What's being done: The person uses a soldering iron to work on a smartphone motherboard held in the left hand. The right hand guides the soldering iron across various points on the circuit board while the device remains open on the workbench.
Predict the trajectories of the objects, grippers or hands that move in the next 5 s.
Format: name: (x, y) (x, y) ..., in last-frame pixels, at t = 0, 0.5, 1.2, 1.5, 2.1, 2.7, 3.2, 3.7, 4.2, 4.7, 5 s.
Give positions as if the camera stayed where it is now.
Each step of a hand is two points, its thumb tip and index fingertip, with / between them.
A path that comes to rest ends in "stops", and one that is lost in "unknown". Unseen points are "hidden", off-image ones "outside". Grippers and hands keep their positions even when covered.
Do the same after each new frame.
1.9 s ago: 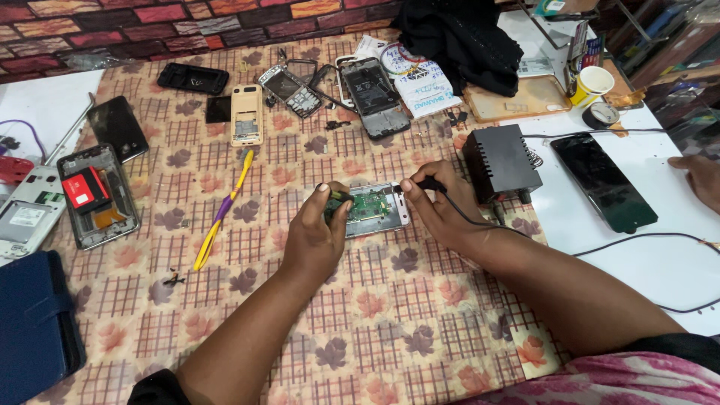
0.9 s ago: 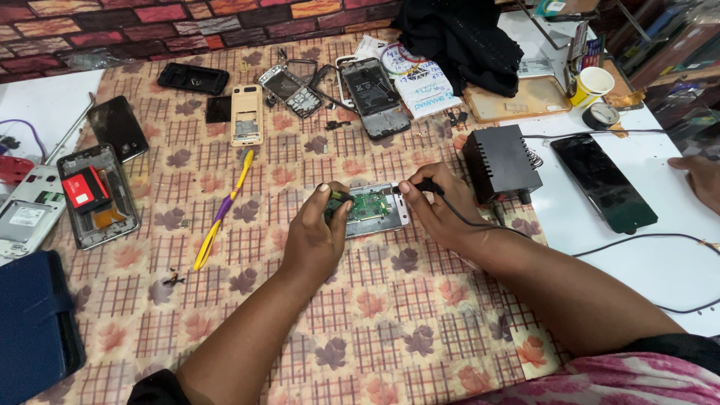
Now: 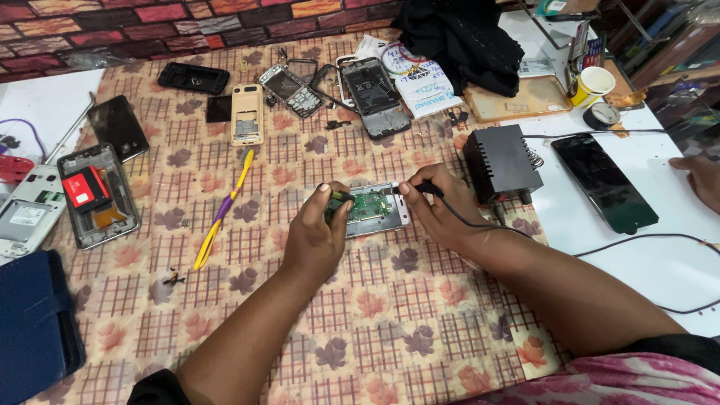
black corded soldering iron: (416, 188) (404, 201) (425, 173) (425, 174) (419, 181) (417, 183) (399, 223) (431, 171) (424, 178) stops
right hand: (406, 188)/(418, 183) (394, 204)/(408, 195) (416, 168)/(431, 166) (413, 167)/(429, 166) (409, 178)/(424, 173) (410, 181)/(424, 176) (390, 224)/(397, 219) (420, 162)/(434, 160) (416, 172)/(429, 171) (411, 173)/(428, 172) (411, 176)/(428, 174)

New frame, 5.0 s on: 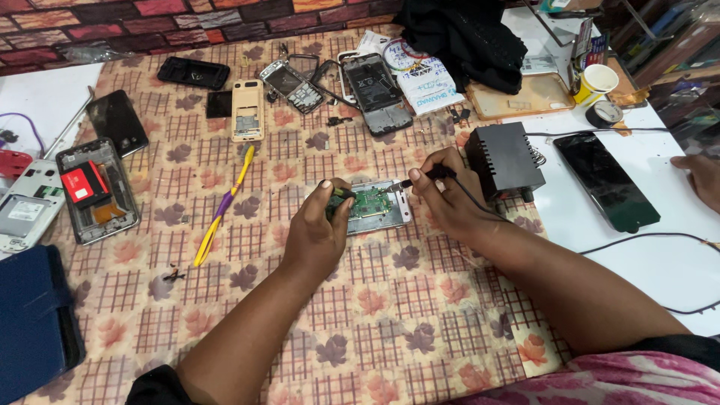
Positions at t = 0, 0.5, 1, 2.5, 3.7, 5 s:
black corded soldering iron: (423, 178) (423, 179) (423, 180) (411, 189) (429, 177) (422, 186)
left hand: (350, 203)/(332, 187) (351, 203)/(333, 187) (351, 204)/(331, 186) (343, 200)/(338, 188) (337, 200)/(326, 182) (340, 201)/(311, 177)
right hand: (414, 174)/(430, 171) (413, 176)/(429, 172) (413, 177)/(428, 173) (401, 196)/(416, 184) (423, 171)/(433, 170) (413, 181)/(424, 178)

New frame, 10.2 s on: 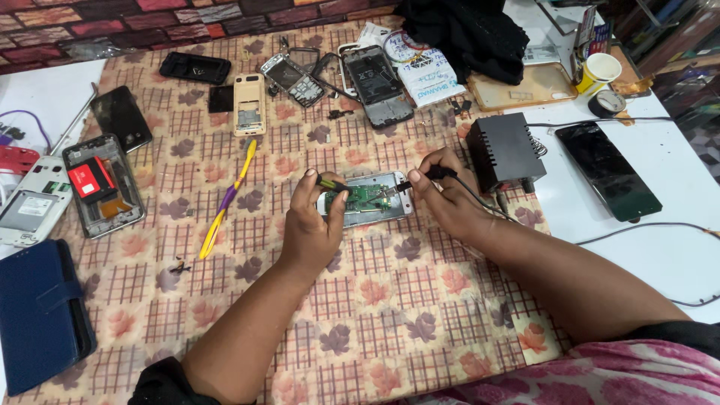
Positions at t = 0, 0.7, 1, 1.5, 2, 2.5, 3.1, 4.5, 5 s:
black corded soldering iron: (421, 179) (410, 208) (424, 174) (423, 177) (421, 181) (418, 183) (423, 173) stops
right hand: (413, 175)/(425, 173) (399, 212)/(413, 205) (419, 171)/(429, 168) (415, 172)/(426, 170) (412, 177)/(425, 174) (410, 179)/(424, 174) (416, 168)/(426, 166) stops

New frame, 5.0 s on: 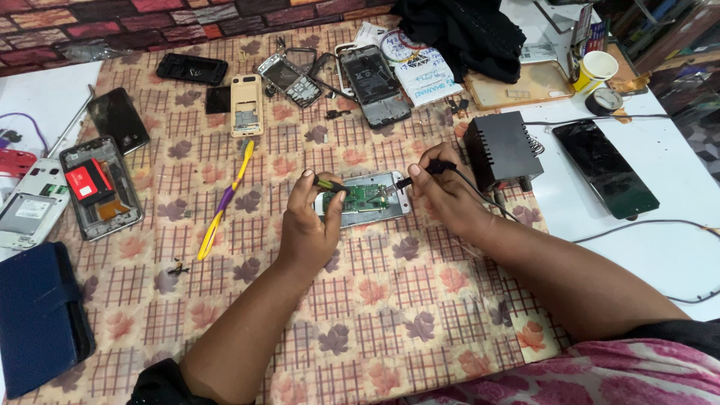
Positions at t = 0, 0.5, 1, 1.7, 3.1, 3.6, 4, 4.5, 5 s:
black corded soldering iron: (421, 174) (416, 183) (416, 187) (422, 172) (421, 175) (416, 191) (408, 208) (422, 182) (422, 181)
right hand: (414, 169)/(423, 167) (406, 179)/(420, 174) (400, 179)/(414, 178) (415, 166)/(425, 166) (415, 169)/(427, 168) (406, 188)/(416, 186) (395, 213)/(411, 209) (414, 177)/(426, 175) (412, 173)/(426, 174)

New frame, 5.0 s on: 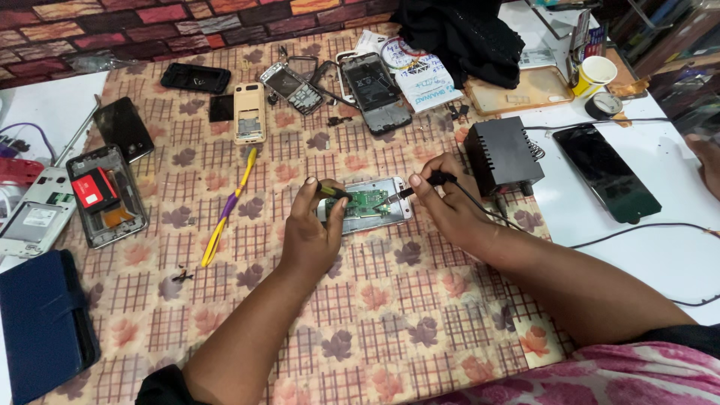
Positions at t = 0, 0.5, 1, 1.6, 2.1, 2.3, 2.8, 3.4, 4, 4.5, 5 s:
black corded soldering iron: (422, 186) (406, 223) (416, 196) (405, 217) (425, 176) (424, 178) (423, 179) (405, 213) (413, 198) (409, 204) (409, 202)
right hand: (413, 178)/(426, 179) (399, 226)/(414, 223) (408, 194)/(419, 189) (398, 220)/(411, 216) (420, 167)/(429, 168) (416, 170)/(428, 171) (415, 172)/(424, 172) (397, 217)/(411, 209) (405, 199)/(416, 191) (398, 208)/(412, 198) (400, 205)/(413, 196)

